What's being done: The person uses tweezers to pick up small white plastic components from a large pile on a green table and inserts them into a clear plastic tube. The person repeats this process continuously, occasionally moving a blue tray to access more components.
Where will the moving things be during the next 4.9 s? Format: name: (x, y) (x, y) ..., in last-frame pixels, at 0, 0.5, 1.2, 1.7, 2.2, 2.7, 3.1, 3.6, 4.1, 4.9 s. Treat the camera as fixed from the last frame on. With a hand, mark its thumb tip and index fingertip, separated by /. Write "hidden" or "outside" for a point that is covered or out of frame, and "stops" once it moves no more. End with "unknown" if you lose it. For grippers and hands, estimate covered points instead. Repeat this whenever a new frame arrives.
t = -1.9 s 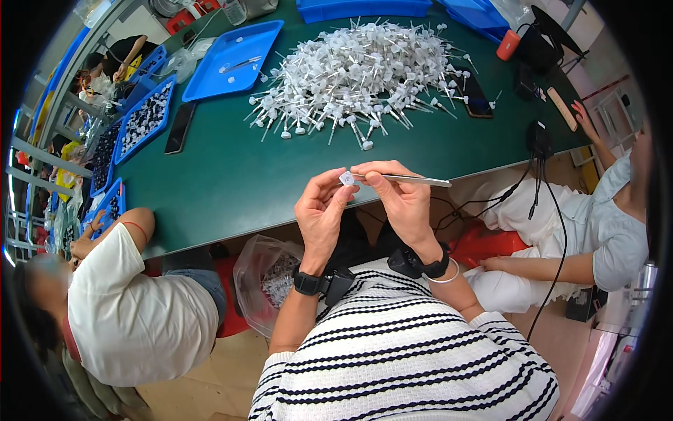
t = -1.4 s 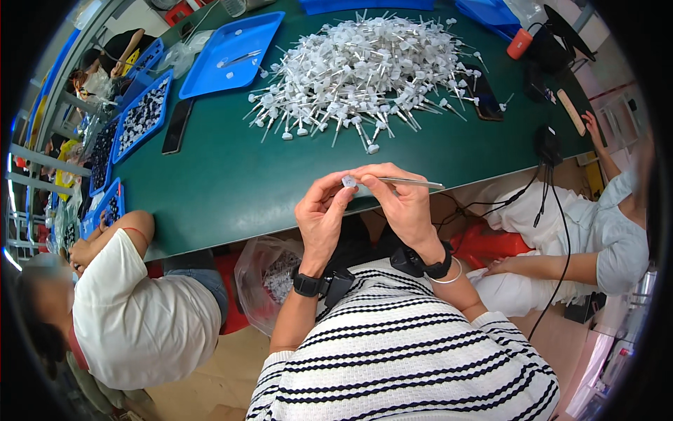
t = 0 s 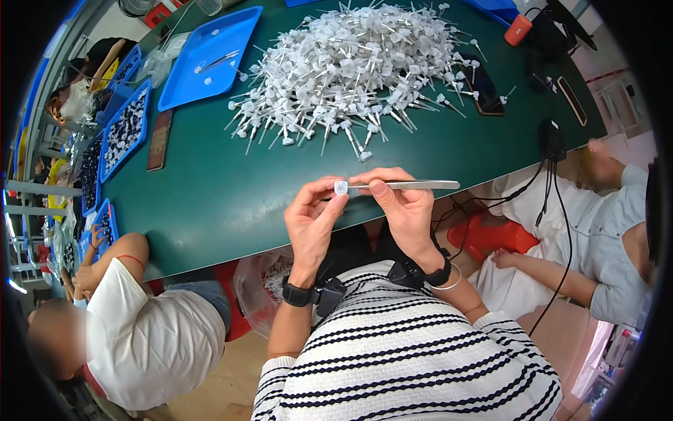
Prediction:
white plastic component with thin tube: (341, 187) (350, 176) stops
left hand: (344, 198)/(338, 182) (352, 184)/(344, 168) unknown
right hand: (373, 185)/(364, 176) (369, 173)/(361, 165) (368, 174)/(361, 167) (368, 174)/(360, 168) (369, 172)/(362, 168) (365, 174)/(360, 170) (366, 173)/(361, 171) (370, 171)/(362, 168) stops

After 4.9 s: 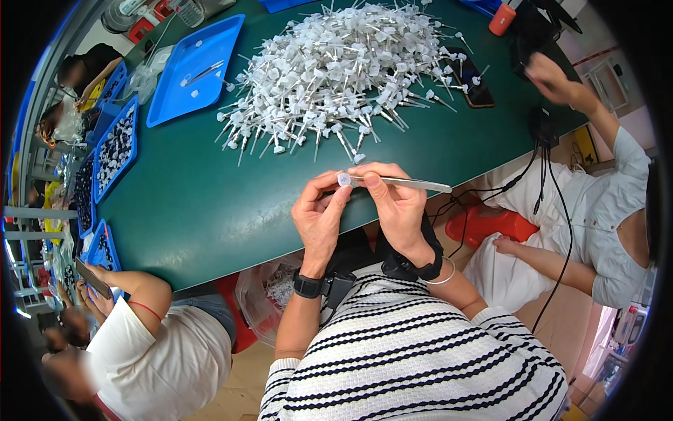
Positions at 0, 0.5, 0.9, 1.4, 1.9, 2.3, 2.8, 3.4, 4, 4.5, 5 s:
metal tweezers: (403, 182) (398, 180) (397, 181) (394, 183) (391, 180) (377, 175) (399, 174) stops
right hand: (369, 175)/(361, 170) (364, 175)/(354, 175) (362, 174)/(354, 174) (358, 179)/(355, 176) (355, 177)/(353, 175) (348, 177)/(348, 176) (364, 171)/(359, 171) stops

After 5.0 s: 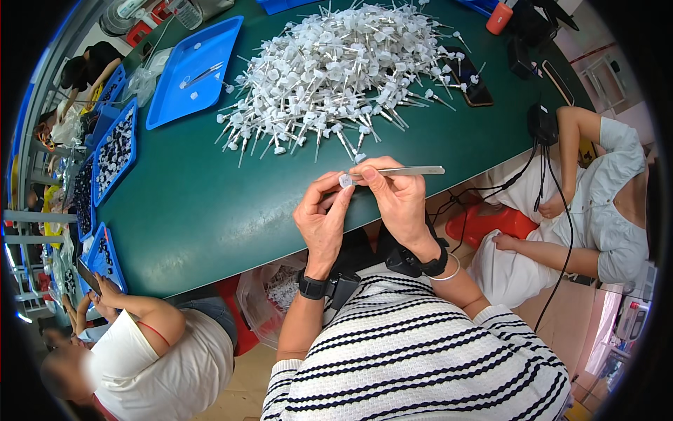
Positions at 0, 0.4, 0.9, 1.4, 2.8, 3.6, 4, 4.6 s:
metal tweezers: (399, 172) (387, 170) (396, 168) (379, 165) (423, 157) (427, 178) (412, 182) (408, 181)
white plastic component with thin tube: (360, 158) (360, 158) (360, 158) (360, 158) (368, 162) (355, 172) stops
left hand: (349, 189)/(342, 176) (348, 190)/(341, 178) (346, 189)/(337, 174) (343, 188)/(334, 174) (349, 180)/(351, 157) (353, 181)/(344, 161) (359, 185)/(354, 166) (359, 184)/(355, 168)
right hand: (364, 170)/(358, 171) (355, 172)/(356, 175) (360, 168)/(357, 171) (350, 170)/(351, 172) (400, 151)/(392, 148) (401, 173)/(388, 163) (377, 177)/(371, 169) (372, 174)/(366, 168)

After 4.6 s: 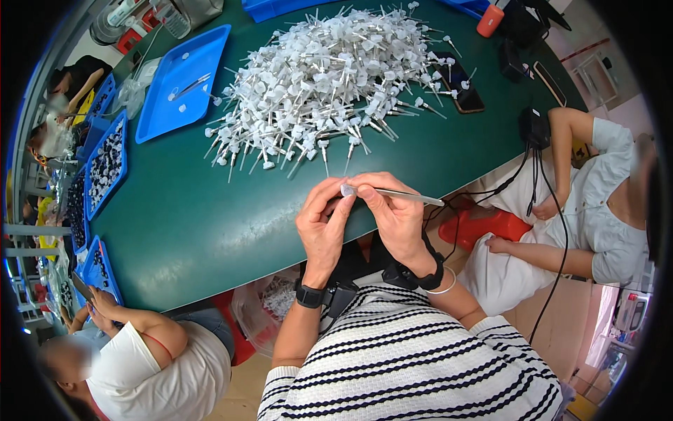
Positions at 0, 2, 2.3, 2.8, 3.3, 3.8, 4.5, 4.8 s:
metal tweezers: (399, 195) (395, 191) (396, 191) (397, 191) (396, 193) (396, 192) (397, 189) (365, 186)
white plastic component with thin tube: (347, 189) (346, 190) (346, 190) (346, 190) (346, 190) (346, 191) (345, 191) (334, 195)
right hand: (361, 189)/(356, 183) (361, 185)/(356, 183) (362, 185)/(357, 183) (363, 185)/(357, 184) (363, 185)/(357, 184) (363, 186)/(358, 182) (363, 184)/(356, 187) (344, 191)/(341, 188)

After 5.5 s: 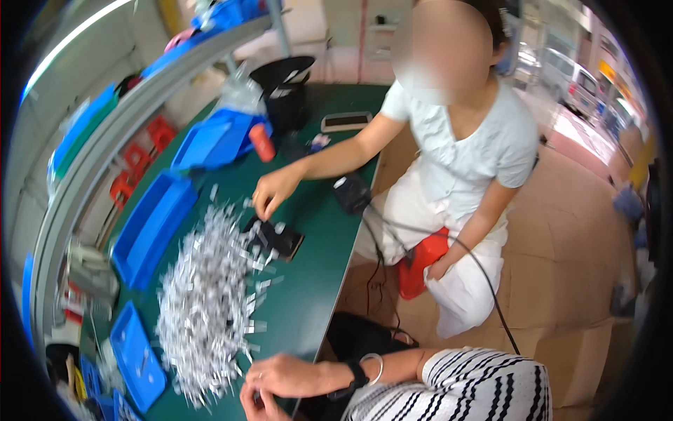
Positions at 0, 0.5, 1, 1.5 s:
metal tweezers: (281, 355) (288, 344) stops
left hand: (263, 386)/(255, 381) (265, 379)/(253, 372) (266, 378)/(253, 373) outside
right hand: (258, 384)/(255, 382) (276, 353)/(275, 352) stops

